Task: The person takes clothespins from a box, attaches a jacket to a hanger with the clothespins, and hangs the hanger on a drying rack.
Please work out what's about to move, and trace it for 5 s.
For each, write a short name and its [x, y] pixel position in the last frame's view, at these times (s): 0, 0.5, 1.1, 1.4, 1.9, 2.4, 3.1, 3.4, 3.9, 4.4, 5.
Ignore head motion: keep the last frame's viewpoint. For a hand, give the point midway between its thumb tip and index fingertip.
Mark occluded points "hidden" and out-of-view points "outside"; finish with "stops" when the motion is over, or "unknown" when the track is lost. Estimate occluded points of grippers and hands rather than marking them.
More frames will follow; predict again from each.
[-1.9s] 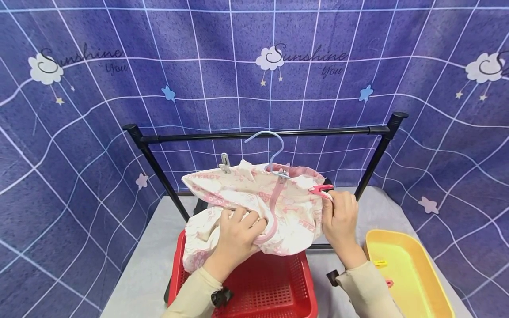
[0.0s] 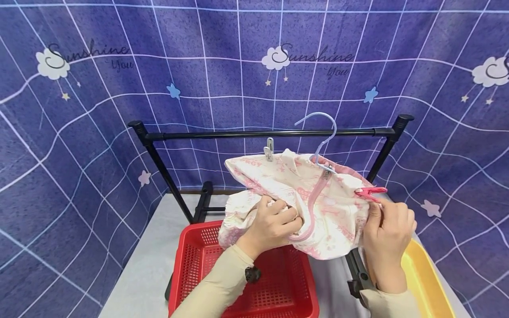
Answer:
pink and white floral jacket: [301, 201] [315, 200] [332, 199] [341, 199] [353, 200] [364, 201] [370, 205] [375, 205] [383, 207] [386, 210] [379, 221]
light blue hanger: [317, 161] [334, 160] [353, 160] [366, 159] [374, 160] [380, 160] [376, 160] [377, 159] [383, 159] [385, 162] [376, 170]
gray clothespin: [269, 149] [285, 145] [302, 140] [312, 137] [321, 135] [326, 134] [324, 133] [325, 133] [331, 133] [337, 136] [335, 149]
pink-red clothespin: [370, 193] [388, 196] [410, 201] [422, 203] [433, 206] [440, 207] [436, 205] [441, 205] [453, 207] [450, 209] [431, 212]
left hand: [293, 220] [306, 219] [320, 216] [329, 213] [339, 212] [346, 211] [347, 206] [353, 206] [362, 205] [363, 211] [361, 220]
right hand: [371, 201] [389, 207] [414, 212] [426, 214] [438, 218] [443, 218] [442, 216] [450, 218] [461, 217] unknown

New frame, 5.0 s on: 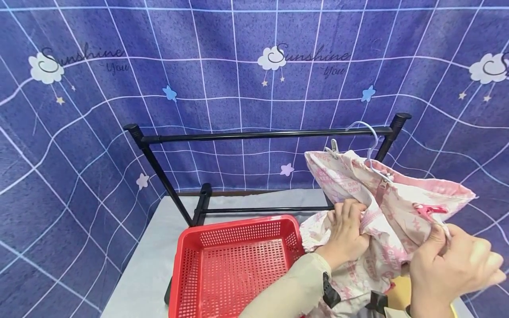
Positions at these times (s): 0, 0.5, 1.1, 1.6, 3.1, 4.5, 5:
pink and white floral jacket: [378, 221] [373, 225] [366, 225] [361, 229] [352, 226] [347, 229] [347, 228]
light blue hanger: [374, 170] [365, 172] [356, 173] [349, 177] stops
gray clothespin: [332, 148] [329, 156] [324, 159] [319, 165] [317, 161] stops
pink-red clothespin: [429, 211] [417, 211] [405, 210] [395, 209] [389, 208] [390, 206] [394, 208]
left hand: [359, 220] [352, 228] [344, 231] [338, 229] [322, 232] [284, 217] [264, 213]
right hand: [442, 226] [432, 225] [417, 224] [407, 223] [398, 222] stops

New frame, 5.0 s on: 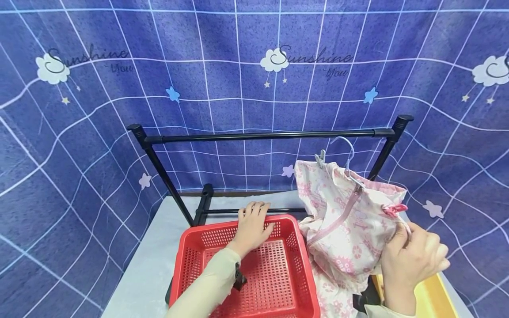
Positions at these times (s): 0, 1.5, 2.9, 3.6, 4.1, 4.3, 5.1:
pink and white floral jacket: [348, 230] [351, 227] [349, 225] [349, 225] [350, 224] [352, 223] [351, 219]
light blue hanger: [351, 175] [358, 170] [359, 167] [360, 165] [363, 162] [365, 160] [365, 154]
gray clothespin: [321, 159] [327, 152] [326, 149] [326, 148] [329, 147] [330, 146] [333, 145]
pink-red clothespin: [395, 209] [404, 206] [408, 203] [408, 202] [413, 200] [415, 197] [411, 187]
left hand: [266, 213] [215, 201] [171, 190] [168, 182] stops
right hand: [401, 224] [410, 221] [414, 218] [415, 217] [419, 214] [421, 212] [416, 201]

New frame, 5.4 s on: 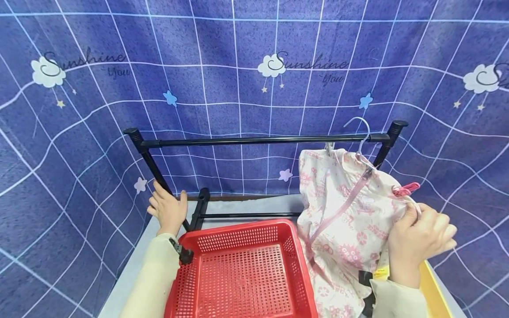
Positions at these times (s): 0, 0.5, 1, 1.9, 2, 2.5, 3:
pink and white floral jacket: [348, 223] [347, 222] [346, 224] [344, 226] [344, 226] [342, 227] [339, 228]
light blue hanger: [362, 158] [361, 157] [359, 159] [356, 161] [356, 161] [355, 163] [353, 166]
pink-red clothespin: [406, 190] [403, 187] [400, 188] [396, 191] [396, 191] [393, 194] [389, 199]
right hand: [410, 203] [409, 201] [406, 201] [401, 204] [400, 204] [396, 207] [392, 211]

